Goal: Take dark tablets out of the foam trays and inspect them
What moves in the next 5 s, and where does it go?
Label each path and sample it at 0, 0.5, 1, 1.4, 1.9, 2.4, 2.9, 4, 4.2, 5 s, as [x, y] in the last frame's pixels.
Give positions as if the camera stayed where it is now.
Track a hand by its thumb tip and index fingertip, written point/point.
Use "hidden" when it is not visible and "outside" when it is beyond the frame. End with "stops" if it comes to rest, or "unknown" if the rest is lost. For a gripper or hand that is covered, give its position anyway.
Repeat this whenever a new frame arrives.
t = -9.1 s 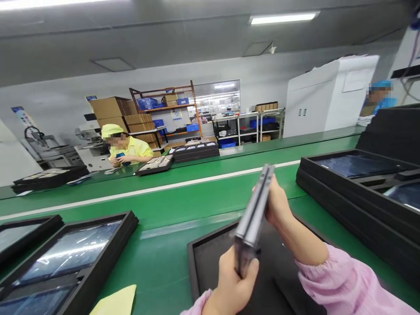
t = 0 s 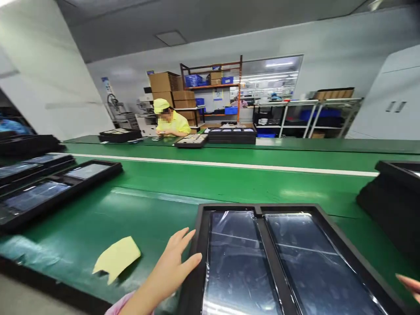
black foam tray: [276, 262] [277, 248] stops
yellow cloth: [118, 257] [118, 257] [133, 234] [154, 219] stops
clear protective film: [238, 265] [238, 265] [238, 265] [238, 265] [226, 258] [216, 262] [237, 228] [232, 231] stops
left hand: [196, 255]/[194, 234] [188, 241]/[188, 231] [159, 248]/[151, 241] [215, 235]/[213, 218] [207, 241]/[213, 226] [204, 227]/[204, 219] [211, 218]/[209, 207] [297, 281]/[303, 264] [283, 262]/[286, 228] [264, 237]/[276, 218]

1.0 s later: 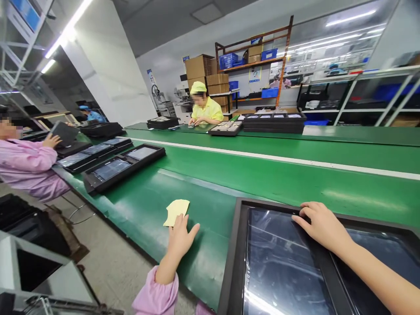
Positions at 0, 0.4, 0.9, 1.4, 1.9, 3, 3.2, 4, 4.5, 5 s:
yellow cloth: [177, 212] [183, 203] stops
clear protective film: [282, 267] [282, 267] [267, 257] [255, 258] [278, 227] [275, 231] stops
clear protective film: [387, 271] [387, 271] [387, 271] [387, 271] [387, 271] [387, 271] [387, 271] [401, 304] [357, 224] [387, 298]
left hand: [197, 227]/[189, 219] [254, 230]/[251, 211] [244, 233]/[251, 219] [241, 218]/[240, 209] [248, 210]/[245, 198] outside/[381, 298] [346, 285]/[356, 246] [316, 246]/[336, 228] [314, 244]/[334, 255] [326, 278]/[356, 284]
right hand: [293, 216]/[301, 222] [296, 217]/[295, 219] [291, 262]/[300, 276] outside [308, 232]/[307, 242] [380, 224]/[376, 226] [389, 226]/[385, 231] outside outside [390, 249]/[414, 257]

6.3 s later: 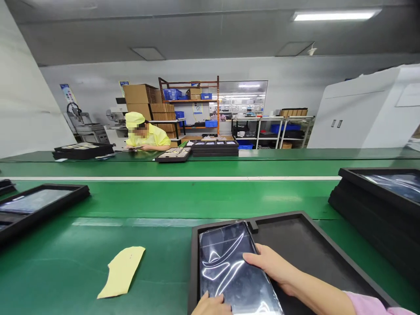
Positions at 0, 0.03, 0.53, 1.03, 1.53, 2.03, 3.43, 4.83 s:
dark tablet: hidden hidden [249, 253] [248, 254] [252, 255] [279, 277] [279, 261] [251, 247]
dark tablet: [235, 271] [235, 270] [261, 269] [260, 267] [264, 266] [297, 301] [267, 267] [246, 246]
clear protective film: [235, 271] [235, 270] [260, 268] [256, 266] [260, 265] hidden [261, 267] hidden
right hand: [242, 256]/[245, 259] [242, 257]/[243, 257] [286, 240]/[276, 217] [323, 249]/[318, 258] [288, 255]/[268, 235] outside/[299, 269] [261, 245]/[255, 244] [241, 209]/[237, 208]

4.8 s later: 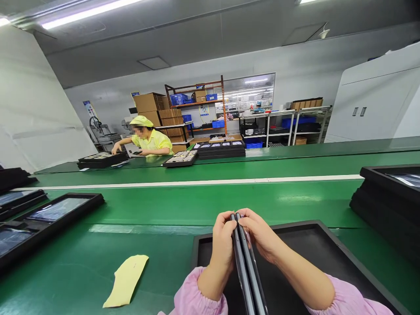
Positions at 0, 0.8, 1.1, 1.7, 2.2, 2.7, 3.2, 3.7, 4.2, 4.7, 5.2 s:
dark tablet: [251, 264] [254, 271] [257, 278] [264, 305] outside [289, 308] [287, 307] outside [288, 312] [287, 311] outside
dark tablet: [243, 266] [245, 273] [249, 281] [255, 307] outside outside outside outside outside outside outside
left hand: [236, 222]/[233, 216] [237, 232]/[236, 218] [238, 237]/[235, 217] [239, 236]/[235, 215] [253, 224]/[245, 209] [253, 226]/[245, 211] [252, 227]/[243, 211] [249, 227]/[238, 210] [249, 227]/[237, 210] [249, 227]/[237, 210] [245, 227]/[234, 212]
right hand: [239, 221]/[236, 219] [241, 230]/[237, 219] [242, 237]/[235, 220] [242, 238]/[236, 216] [274, 307]/[261, 250] [283, 302]/[266, 250] outside/[265, 285] outside/[265, 297] outside/[264, 297] outside/[265, 300] outside/[275, 284]

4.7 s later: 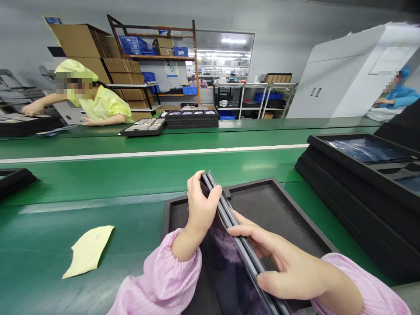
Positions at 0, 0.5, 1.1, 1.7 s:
dark tablet: [241, 241] [249, 243] [249, 236] [249, 236]
dark tablet: [228, 254] [225, 258] [223, 258] [210, 208]
clear protective film: [228, 254] [225, 258] [223, 258] [209, 209]
left hand: [215, 187]/[205, 173] [212, 187]/[202, 176] [206, 186]/[191, 172] [193, 202]/[199, 206]
right hand: [268, 285]/[225, 238] [267, 265]/[234, 226] [257, 290]/[224, 253] [237, 272]/[227, 221]

